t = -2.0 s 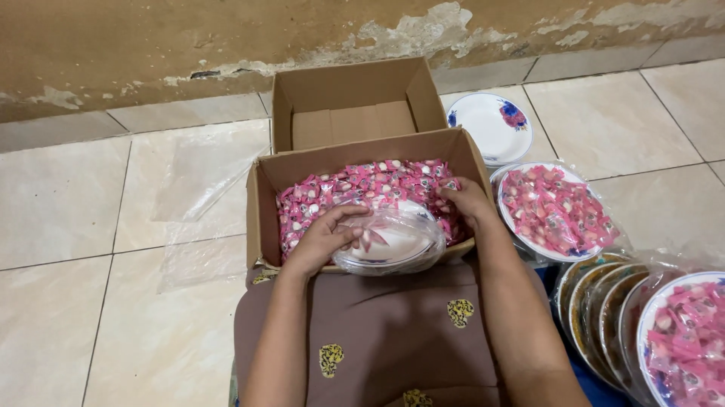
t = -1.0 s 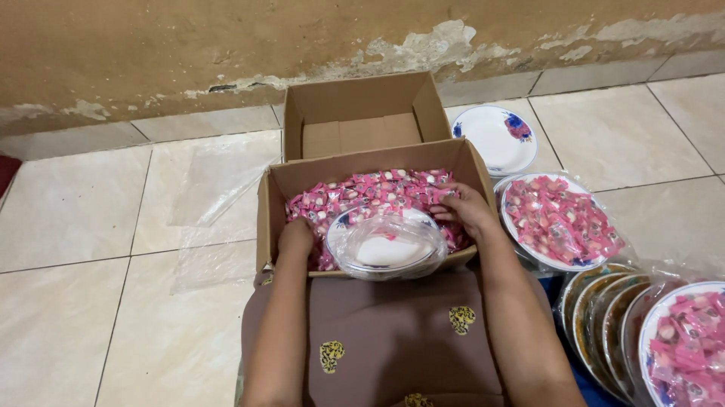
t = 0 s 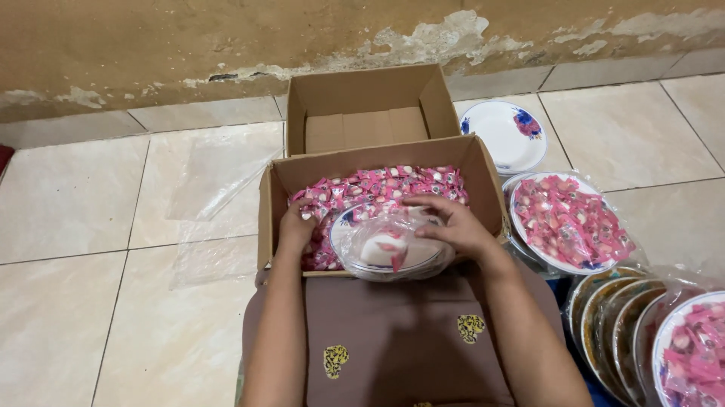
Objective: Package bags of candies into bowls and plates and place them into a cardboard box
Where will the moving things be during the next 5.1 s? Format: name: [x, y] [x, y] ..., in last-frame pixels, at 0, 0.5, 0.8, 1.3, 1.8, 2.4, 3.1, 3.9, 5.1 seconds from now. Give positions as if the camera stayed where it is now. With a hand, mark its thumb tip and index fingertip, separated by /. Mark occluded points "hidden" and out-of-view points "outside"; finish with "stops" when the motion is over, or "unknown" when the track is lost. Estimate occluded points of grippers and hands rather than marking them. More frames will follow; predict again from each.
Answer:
handful of pink wrapped candies: [307, 214] [311, 212] [312, 212] [314, 213] [339, 214] hidden hidden hidden hidden
handful of pink wrapped candies: hidden hidden [424, 185] [441, 203] [443, 204] [433, 202] [435, 203] [403, 243] hidden
handful of pink wrapped candies: hidden hidden hidden hidden hidden hidden [335, 191] [321, 192] [309, 197]
left hand: [320, 219]/[314, 202] [323, 217]/[320, 202] [323, 217]/[321, 202] [322, 217]/[321, 202] [358, 221]/[332, 179] [359, 196]/[362, 187] [347, 193]/[347, 189] [322, 193]/[317, 186] [328, 196]/[324, 187]
right hand: [414, 232]/[407, 200] [406, 190]/[393, 173] [422, 188]/[419, 183] [439, 191]/[440, 185] [445, 193]/[446, 186] [433, 194]/[433, 186] [433, 193]/[433, 186] [406, 240]/[398, 232] [431, 192]/[432, 179]

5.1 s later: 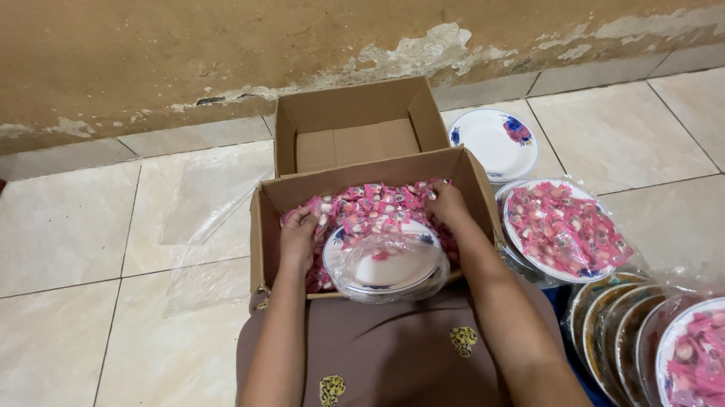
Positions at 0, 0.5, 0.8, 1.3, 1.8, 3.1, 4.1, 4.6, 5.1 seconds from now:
handful of pink wrapped candies: [301, 215] [391, 267] hidden hidden hidden hidden hidden hidden hidden
left hand: [320, 213]/[316, 204] [396, 268]/[404, 261] [354, 214]/[361, 204] [347, 214]/[352, 208] [344, 220]/[344, 210] [318, 216]/[319, 206] [329, 219]/[331, 210] [400, 270]/[407, 245] [355, 212]/[363, 204]
right hand: [425, 202]/[424, 189] [425, 204]/[423, 190] [422, 204]/[421, 189] [418, 203]/[419, 188] [419, 204]/[418, 188] [398, 199]/[380, 185] [439, 210]/[440, 199] stops

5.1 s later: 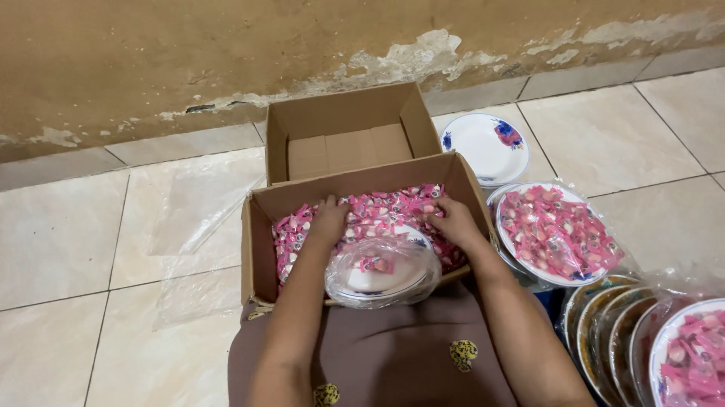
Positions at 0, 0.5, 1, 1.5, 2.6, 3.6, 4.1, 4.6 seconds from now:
handful of pink wrapped candies: [431, 211] [428, 209] [414, 213] hidden hidden hidden hidden hidden
handful of pink wrapped candies: hidden hidden hidden [423, 190] [413, 195] [412, 192] [412, 192] [406, 202]
left hand: [343, 220]/[351, 212] [310, 224]/[315, 216] [298, 231]/[296, 219] [304, 232]/[306, 220] [310, 235]/[312, 224] [325, 232]/[322, 211] [299, 227]/[294, 218] [302, 220]/[298, 216]
right hand: [422, 218]/[425, 206] [422, 218]/[423, 206] [408, 224]/[408, 208] [422, 187]/[421, 181] [417, 203]/[414, 193] [413, 204]/[414, 192] [411, 202]/[416, 191] [406, 209]/[407, 197]

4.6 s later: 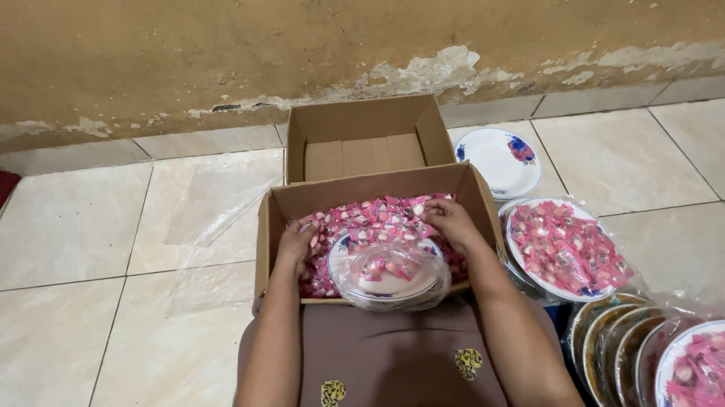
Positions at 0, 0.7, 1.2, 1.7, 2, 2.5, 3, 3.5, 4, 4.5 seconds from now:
handful of pink wrapped candies: [420, 210] [389, 263] hidden hidden hidden hidden hidden hidden hidden hidden
handful of pink wrapped candies: hidden hidden hidden [444, 212] [445, 211] [446, 213] [443, 212] [443, 210] [440, 212] [418, 229]
handful of pink wrapped candies: hidden hidden hidden hidden hidden hidden hidden [322, 211] [308, 218] [303, 216]
left hand: [318, 221]/[314, 218] [317, 234]/[317, 222] [319, 236]/[323, 222] [318, 234]/[320, 218] [333, 230]/[331, 211] [403, 278]/[415, 258] [335, 216]/[339, 210] [330, 215]/[322, 201] [313, 220]/[301, 210] [309, 215]/[296, 207]
right hand: [420, 216]/[422, 205] [396, 256]/[386, 239] [426, 223]/[417, 200] [436, 225]/[437, 214] [441, 224]/[442, 215] [442, 225]/[444, 216] [440, 225]/[443, 214] [438, 223]/[440, 215] [430, 228]/[430, 225] [406, 236]/[407, 226]

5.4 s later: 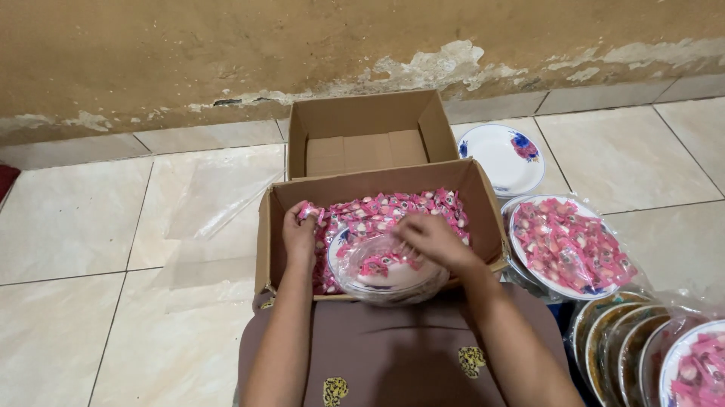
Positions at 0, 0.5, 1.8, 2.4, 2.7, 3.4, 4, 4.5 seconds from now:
handful of pink wrapped candies: [308, 211] [311, 214] [343, 216] hidden hidden hidden hidden hidden
handful of pink wrapped candies: hidden hidden [449, 214] [444, 214] [442, 216] [447, 218] [403, 229] hidden
left hand: [314, 213]/[303, 204] [317, 216]/[308, 206] [351, 224]/[341, 205] [357, 214]/[361, 202] [355, 214]/[356, 210] [308, 218]/[308, 212] [314, 218]/[305, 209] [318, 221]/[309, 211]
right hand: [400, 233]/[396, 237] [442, 257]/[430, 236] [440, 222]/[444, 215] [436, 223]/[438, 216] [435, 223]/[437, 216] [442, 225]/[443, 213] [402, 244]/[396, 226] [443, 249]/[432, 228]

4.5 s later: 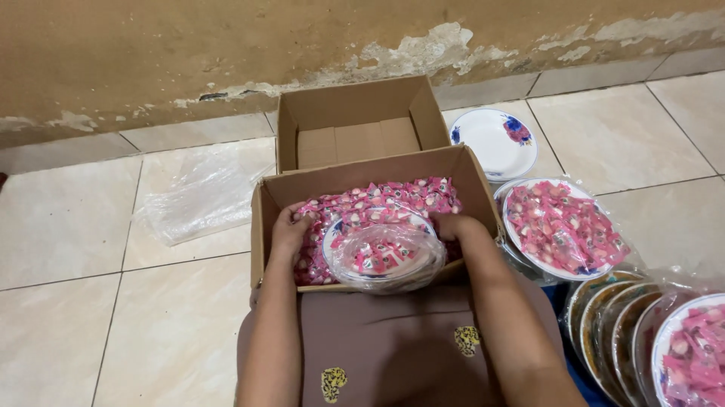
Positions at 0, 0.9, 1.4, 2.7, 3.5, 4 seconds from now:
handful of pink wrapped candies: [304, 213] [361, 223] hidden hidden hidden hidden
handful of pink wrapped candies: hidden [445, 206] [446, 208] [413, 216] hidden hidden
left hand: [313, 213]/[303, 204] [367, 237]/[362, 207] [315, 211]/[317, 202] [309, 233]/[308, 230] [310, 233]/[310, 226] [306, 224]/[305, 215]
right hand: [440, 237]/[428, 216] [440, 215]/[437, 208] [442, 214]/[439, 208] [413, 216]/[403, 199] [429, 248]/[423, 219] [442, 215]/[434, 205]

